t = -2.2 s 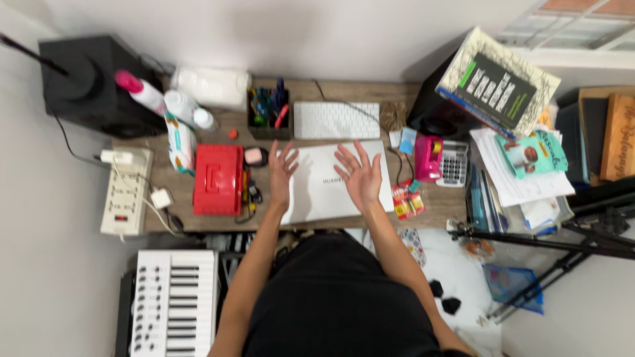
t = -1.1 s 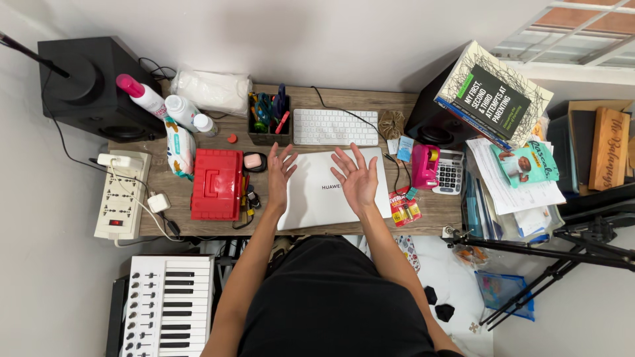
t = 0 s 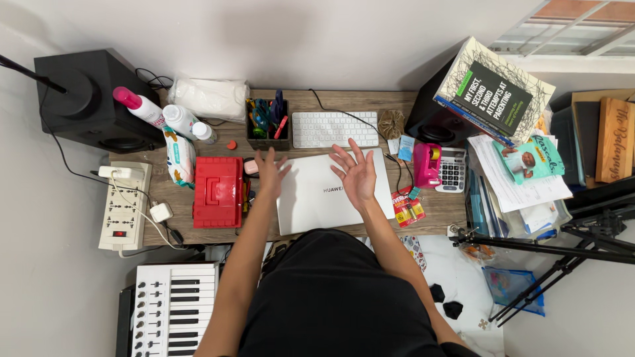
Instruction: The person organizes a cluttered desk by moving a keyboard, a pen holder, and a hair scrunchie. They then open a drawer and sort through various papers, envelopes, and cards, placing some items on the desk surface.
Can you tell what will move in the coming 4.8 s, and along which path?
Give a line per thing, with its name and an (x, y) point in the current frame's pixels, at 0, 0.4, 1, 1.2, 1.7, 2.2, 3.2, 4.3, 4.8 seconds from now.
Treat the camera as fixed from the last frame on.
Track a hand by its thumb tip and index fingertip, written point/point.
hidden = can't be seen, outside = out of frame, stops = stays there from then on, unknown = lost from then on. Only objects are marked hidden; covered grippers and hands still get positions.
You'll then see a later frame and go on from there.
black cable: (363, 121) (363, 121) (364, 118) (364, 118) (365, 87) (367, 79) (340, 93) (245, 138) (238, 92)
left hand: (271, 149)/(258, 150) (274, 136)/(256, 143) (274, 138)/(261, 142) (272, 138)/(259, 140) (339, 128)/(330, 110) (274, 70)/(278, 64) (322, 105)/(297, 109) (243, 97)/(249, 81) (230, 84)/(245, 69)
right hand: (372, 152)/(349, 141) (351, 164)/(352, 156) (363, 138)/(365, 124) (366, 135)/(364, 125) (367, 94)/(367, 89) (486, 99)/(492, 99) (378, 100)/(374, 112) (280, 172)/(284, 173) (285, 155)/(275, 152)

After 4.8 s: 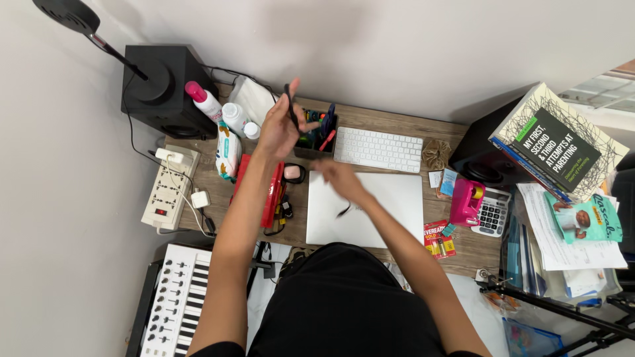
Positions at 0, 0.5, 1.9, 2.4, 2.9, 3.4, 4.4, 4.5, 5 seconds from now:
black cable: (293, 111) (331, 140) (154, 46) (171, 42) (203, 27) stops
left hand: (284, 97)/(299, 85) (320, 137)/(334, 155) (148, 61)/(145, 57) (175, 65)/(160, 66) (202, 57)/(173, 39) (317, 213)/(306, 196) stops
right hand: (320, 170)/(311, 166) (350, 137)/(346, 133) (352, 166)/(348, 157) (367, 167)/(363, 160) (386, 174)/(393, 168) (391, 164)/(424, 152) (429, 185)/(438, 169) stops

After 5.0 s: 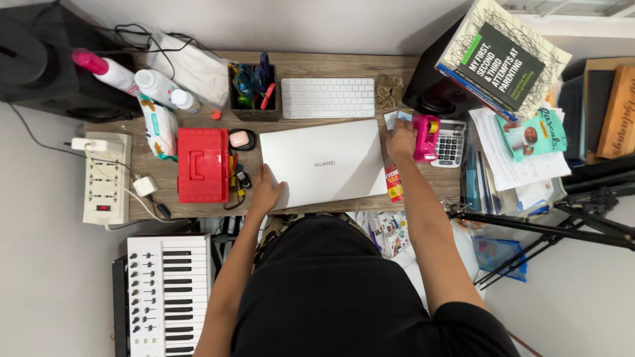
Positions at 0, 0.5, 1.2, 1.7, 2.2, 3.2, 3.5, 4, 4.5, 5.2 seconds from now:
white computer keyboard: (327, 98) (327, 98) (327, 98) (327, 98) (327, 98) (330, 91) (329, 90) (328, 85) (388, 73) (521, 49)
left hand: (284, 182)/(264, 163) (315, 220)/(312, 218) (304, 214)/(300, 215) (291, 186)/(270, 164) (293, 177)/(271, 143) (319, 117)/(286, 97) (310, 104)/(289, 93) (322, 101)/(299, 93) (315, 95)/(304, 75) (313, 124)/(316, 120)
right hand: (386, 134)/(397, 117) (389, 138)/(394, 118) (384, 133)/(389, 119) (355, 112)/(380, 96) (359, 127)/(380, 113) (359, 99)/(378, 91) (368, 91)/(372, 95) (368, 84)/(363, 84) (446, 84)/(438, 83) (577, 79)/(575, 74)

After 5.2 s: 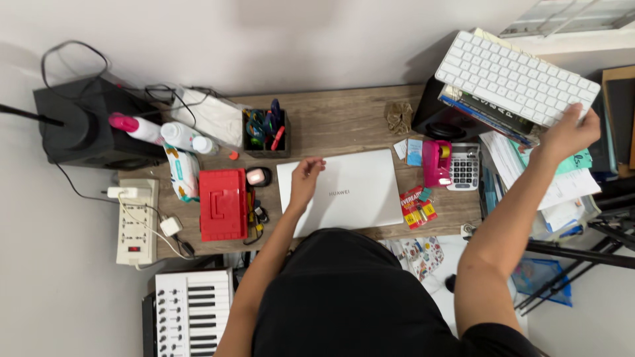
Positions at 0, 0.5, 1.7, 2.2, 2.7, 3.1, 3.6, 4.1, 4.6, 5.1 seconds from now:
white computer keyboard: (517, 79) (503, 77) (496, 80) stops
black pen holder with pens: (266, 131) (266, 131) (260, 129) (281, 128) (295, 127) (325, 118) (385, 100) (394, 98) (392, 103) (392, 103)
brown hair scrunchie: (398, 117) (398, 117) (388, 113) (327, 168) (321, 194) stops
left hand: (320, 163)/(322, 159) (270, 156)/(248, 162) (255, 147)/(234, 148) (272, 146)/(248, 140) (284, 143)/(261, 133) (309, 132)/(299, 120) (309, 160)/(312, 154) (303, 180)/(309, 175) (304, 184)/(310, 181) (304, 188)/(310, 184)
right hand: (579, 103)/(576, 98) (558, 109)/(565, 112) (368, 144)/(381, 126) (335, 190)/(332, 183) (326, 180)/(332, 161) (320, 152)/(356, 106) (363, 121)/(411, 103) (369, 115)/(419, 106) (364, 117)/(419, 111) (385, 153)/(407, 139)

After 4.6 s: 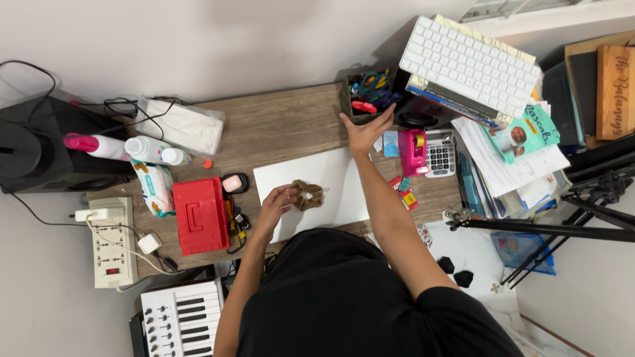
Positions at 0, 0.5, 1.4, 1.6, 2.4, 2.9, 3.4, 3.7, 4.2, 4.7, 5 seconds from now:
small blue and white sachets: (388, 144) (381, 139) (389, 134) (361, 139) (322, 157) (326, 151) (321, 154) (311, 167) (304, 171) (301, 163) (292, 158)
left hand: (285, 191)/(292, 186) (286, 194)/(292, 189) (296, 171)/(301, 163) (304, 169)/(307, 159) (305, 149)/(327, 142) (315, 155)/(323, 154) (309, 159)/(311, 152) (308, 173)/(309, 162) (286, 166)/(282, 164) (285, 162)/(290, 156) (292, 161)/(291, 150)
right hand: (341, 115)/(395, 104) (367, 149)/(387, 134) (387, 147)/(387, 123) (364, 150)/(371, 128) (318, 175)/(322, 162) (332, 162)/(340, 153) (334, 158)/(337, 151) (328, 179)/(327, 173) (321, 175)/(322, 166) (308, 168)/(307, 161) (299, 169)/(300, 154)

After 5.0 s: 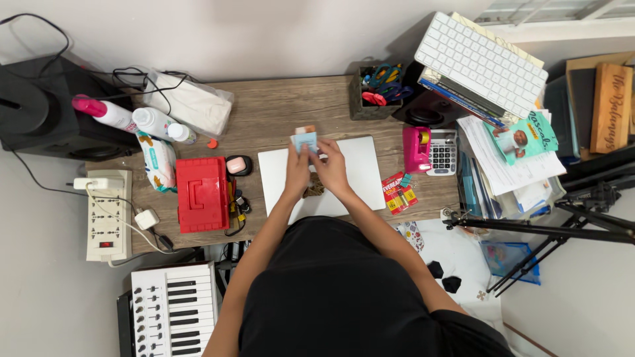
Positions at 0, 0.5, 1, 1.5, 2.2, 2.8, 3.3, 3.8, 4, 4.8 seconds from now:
small blue and white sachets: (305, 141) (314, 155) (312, 156) (255, 188) (145, 246) (94, 241) (154, 222) (272, 174) (321, 173) (505, 145)
left hand: (304, 144)/(303, 134) (313, 149)/(309, 137) (297, 150)/(315, 152) (239, 196)/(256, 178) (151, 252)/(145, 248) (100, 245)/(82, 249) (156, 234)/(145, 227) (269, 189)/(257, 180) (315, 192)/(302, 178) (335, 200)/(334, 196)
right hand: (310, 153)/(311, 139) (313, 175)/(312, 127) (304, 179)/(305, 136) (259, 213)/(236, 173) (178, 273)/(144, 237) (164, 252)/(147, 227) (173, 236)/(171, 208) (279, 188)/(284, 176) (326, 186)/(332, 174) (499, 156)/(512, 154)

